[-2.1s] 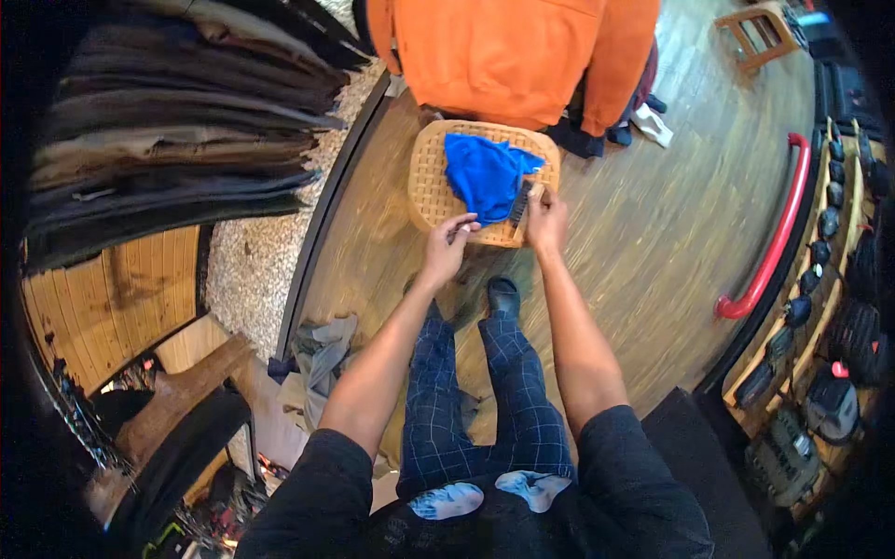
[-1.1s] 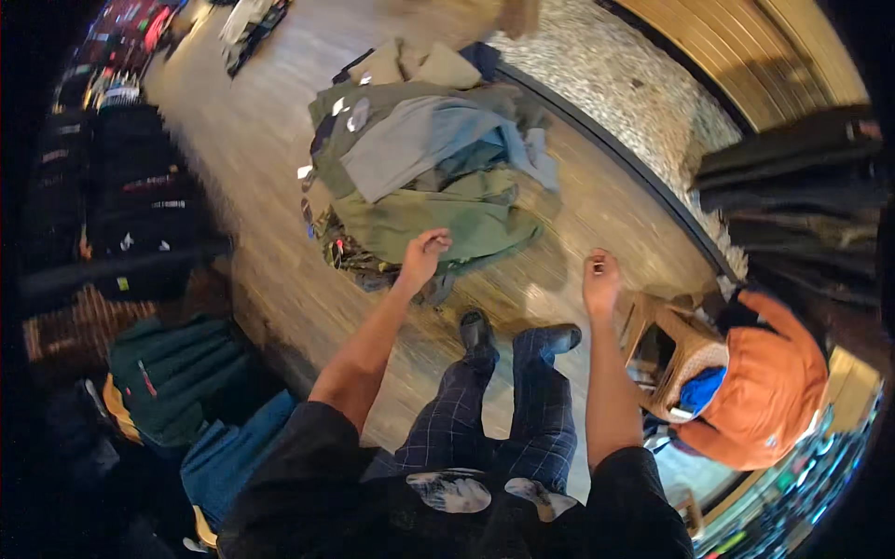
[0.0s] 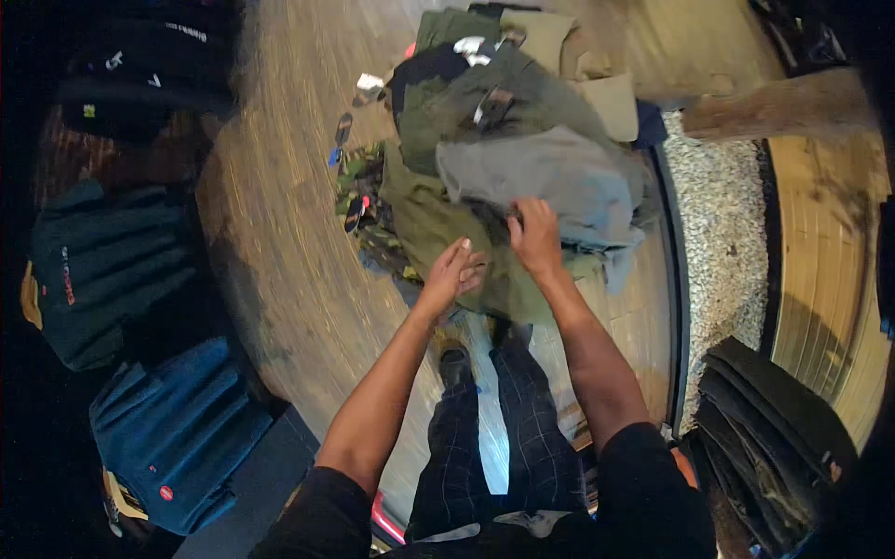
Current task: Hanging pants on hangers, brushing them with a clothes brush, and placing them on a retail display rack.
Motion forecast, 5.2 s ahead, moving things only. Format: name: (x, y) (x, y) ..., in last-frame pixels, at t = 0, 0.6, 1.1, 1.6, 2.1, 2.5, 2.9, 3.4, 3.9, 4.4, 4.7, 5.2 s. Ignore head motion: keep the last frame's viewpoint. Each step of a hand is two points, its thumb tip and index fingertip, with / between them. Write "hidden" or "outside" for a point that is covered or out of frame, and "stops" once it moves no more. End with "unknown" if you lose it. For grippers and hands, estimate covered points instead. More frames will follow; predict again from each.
grey pants: (545, 182) (611, 392) outside (773, 529) (824, 461) (838, 428) (847, 391) (860, 375) (842, 412) (838, 441) (836, 427) (850, 429)
left hand: (472, 248)/(474, 245) (548, 496)/(572, 442) unknown
right hand: (515, 221)/(517, 205) (680, 495)/(739, 449) unknown

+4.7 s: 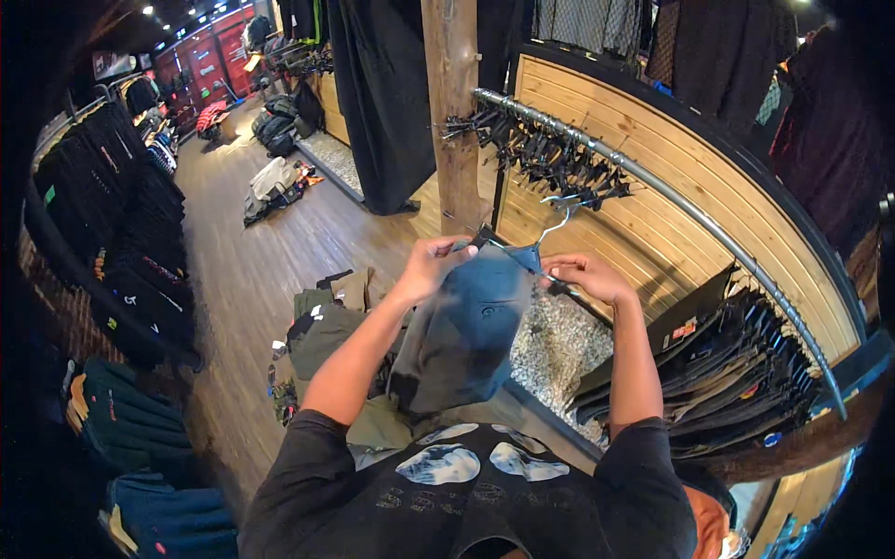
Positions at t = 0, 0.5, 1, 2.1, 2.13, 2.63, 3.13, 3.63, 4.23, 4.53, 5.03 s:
grey pants: (466, 328) (499, 314) (512, 316) (470, 330) (469, 329) (478, 319) (468, 323) (470, 327) (468, 309) stops
black clip hanger: (524, 257) (532, 249) (529, 262) (509, 252) (508, 251) (496, 252) (486, 252) (487, 252) (487, 244) (468, 224) (462, 223)
left hand: (473, 251)/(477, 243) (489, 252)/(492, 240) (480, 263)/(486, 251) (466, 264)/(472, 251) (466, 264)/(472, 249) (460, 263)/(464, 251) (451, 259)/(452, 249) (470, 267)/(469, 249) (434, 243)/(439, 238) (418, 235)/(422, 230) (410, 238)/(416, 233)
right hand: (556, 272)/(543, 269) (509, 236)/(508, 221) (512, 247)/(509, 236) (505, 246)/(504, 230) (503, 245)/(502, 230) (492, 247)/(489, 232) (480, 254)/(479, 237) (473, 260)/(471, 242) (503, 260)/(504, 238) (508, 252)/(503, 248) (513, 252)/(508, 257)

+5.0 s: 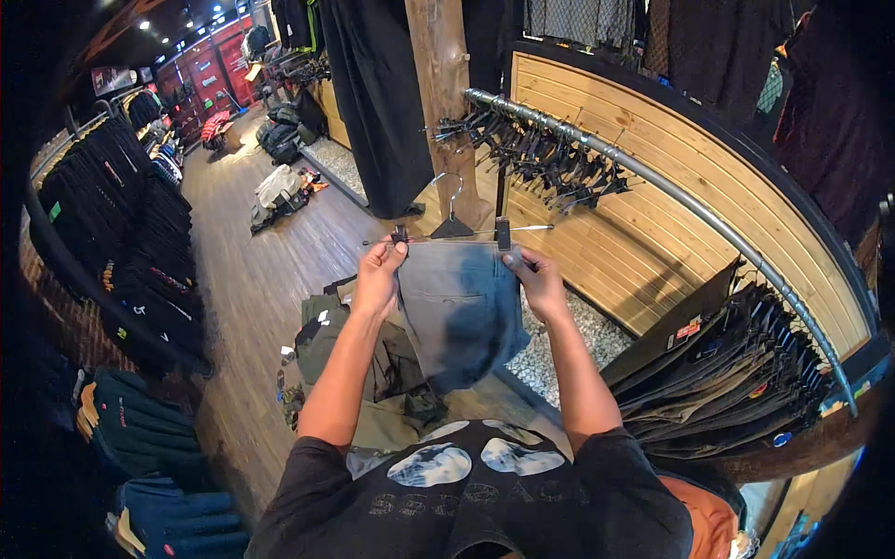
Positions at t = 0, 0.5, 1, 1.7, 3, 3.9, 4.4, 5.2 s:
grey pants: (459, 307) (473, 322) (478, 332) (470, 330) (474, 323) (442, 335) (460, 369) (625, 347)
black clip hanger: (452, 228) (445, 247) (441, 265) (451, 264) (453, 264) (437, 251) (470, 293) (686, 260)
left hand: (401, 244)/(407, 240) (411, 284)/(400, 281) (474, 261)/(478, 245) (463, 261)/(470, 236) (441, 278)/(431, 283) (433, 267)/(415, 264) (463, 306)/(457, 301) (596, 252)/(597, 244)
right hand: (504, 256)/(500, 260) (494, 259)/(495, 266) (489, 275)/(488, 269) (486, 278)/(490, 265) (506, 260)/(510, 255) (496, 254)/(490, 243) (520, 317)/(516, 302) (692, 291)/(682, 294)

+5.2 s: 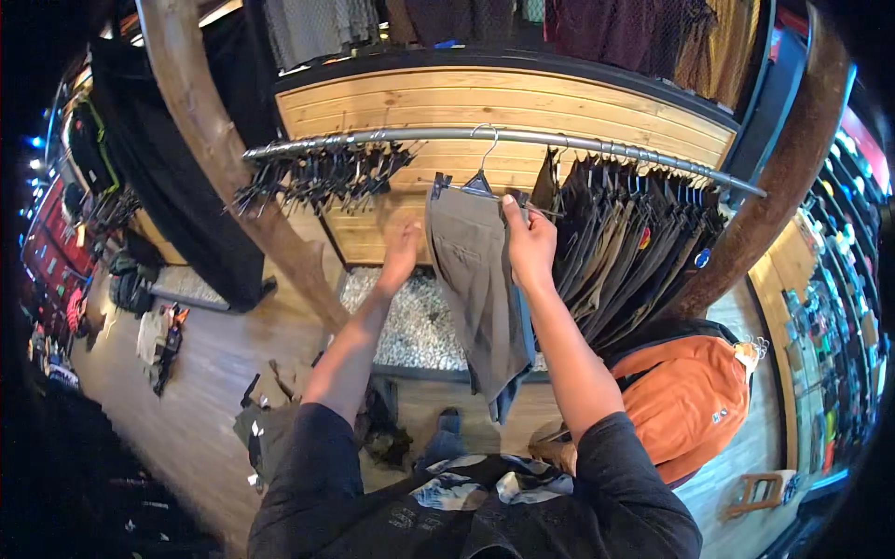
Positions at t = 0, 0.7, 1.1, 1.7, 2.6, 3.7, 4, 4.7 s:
grey pants: (480, 286) (489, 254) (472, 259) (463, 279) (483, 297) (468, 300) (469, 266) (469, 266)
left hand: (415, 226)/(415, 219) (448, 224)/(450, 226) (444, 265)/(445, 258) (420, 327)/(420, 319) (428, 378)/(429, 380) (488, 380)/(482, 371) (560, 458)/(560, 440) (532, 440)/(531, 429)
right hand: (508, 204)/(502, 212) (516, 193)/(516, 202) (509, 228)/(510, 227) (495, 310)/(500, 299) (526, 368)/(523, 368) (591, 488)/(606, 497) (581, 486)/(592, 494) (600, 484)/(611, 486)

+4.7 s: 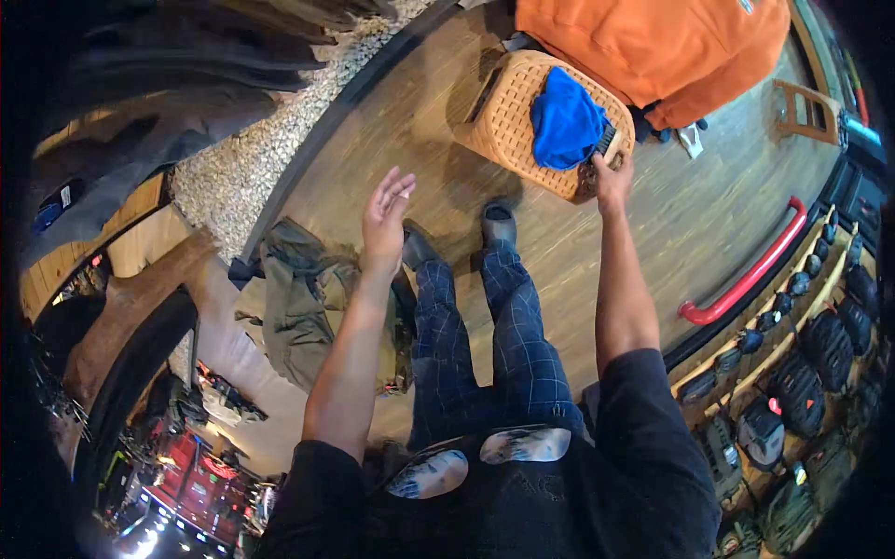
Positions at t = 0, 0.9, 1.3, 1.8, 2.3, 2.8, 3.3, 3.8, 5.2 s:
grey pants: (126, 161) (126, 161) (90, 100) (99, 120) (114, 266) (71, 178) (98, 127) (112, 136) (101, 222)
wooden clothes brush: (608, 145) (474, 79) (243, 99) (164, 146) (128, 166) (69, 263) hidden (97, 91) hidden
left hand: (404, 192)/(395, 167) (220, 222)/(217, 206) (85, 93)/(78, 140) (112, 209)/(114, 199) (91, 344)/(97, 326) (123, 285)/(111, 265) (88, 214)/(104, 179) (128, 269)/(131, 235) (119, 345)/(119, 317)
right hand: (597, 153)/(617, 147) (452, 94)/(488, 77) (237, 136)/(253, 87) (167, 178)/(170, 142) (118, 178)/(137, 173) (84, 293)/(73, 256) (51, 274)/(48, 233) (104, 124)/(106, 99) unknown

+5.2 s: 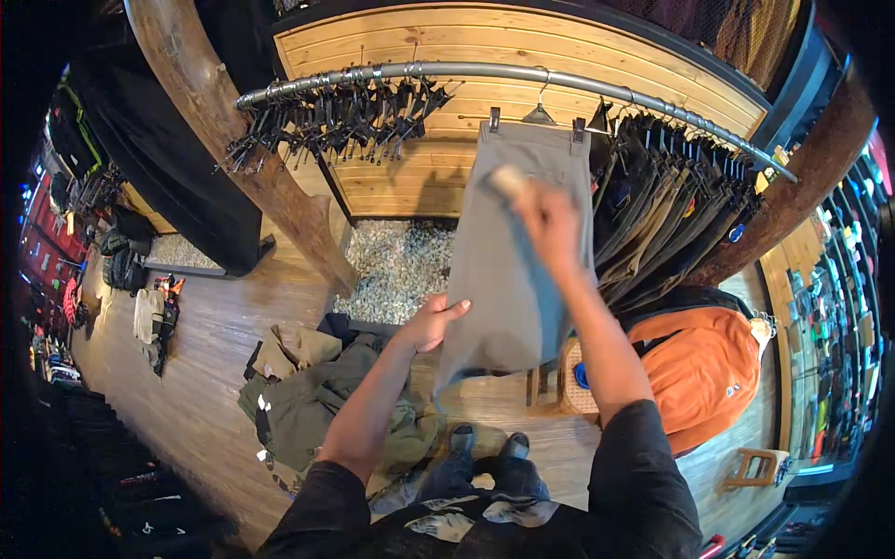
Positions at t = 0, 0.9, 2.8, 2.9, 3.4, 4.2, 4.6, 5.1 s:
grey pants: (510, 259) (516, 251) (526, 273) (525, 279) (513, 282) (507, 278) (503, 270) (502, 291)
wooden clothes brush: (509, 184) (556, 147) (546, 360) (551, 372) (542, 353) (475, 256) (472, 359) (552, 373)
left hand: (467, 302)/(477, 297) (461, 298)/(470, 293) (476, 401)/(483, 370) (472, 406)/(482, 392) (467, 414)/(474, 390) (458, 407)/(464, 380) (453, 408)/(456, 383) (462, 409)/(466, 381)
right hand: (516, 220)/(523, 207) (558, 167)/(570, 155) (557, 361)/(559, 348) (559, 379)/(557, 367) (535, 374)/(546, 361) (502, 264)/(509, 257) (529, 346)/(532, 340) (550, 377)/(546, 372)

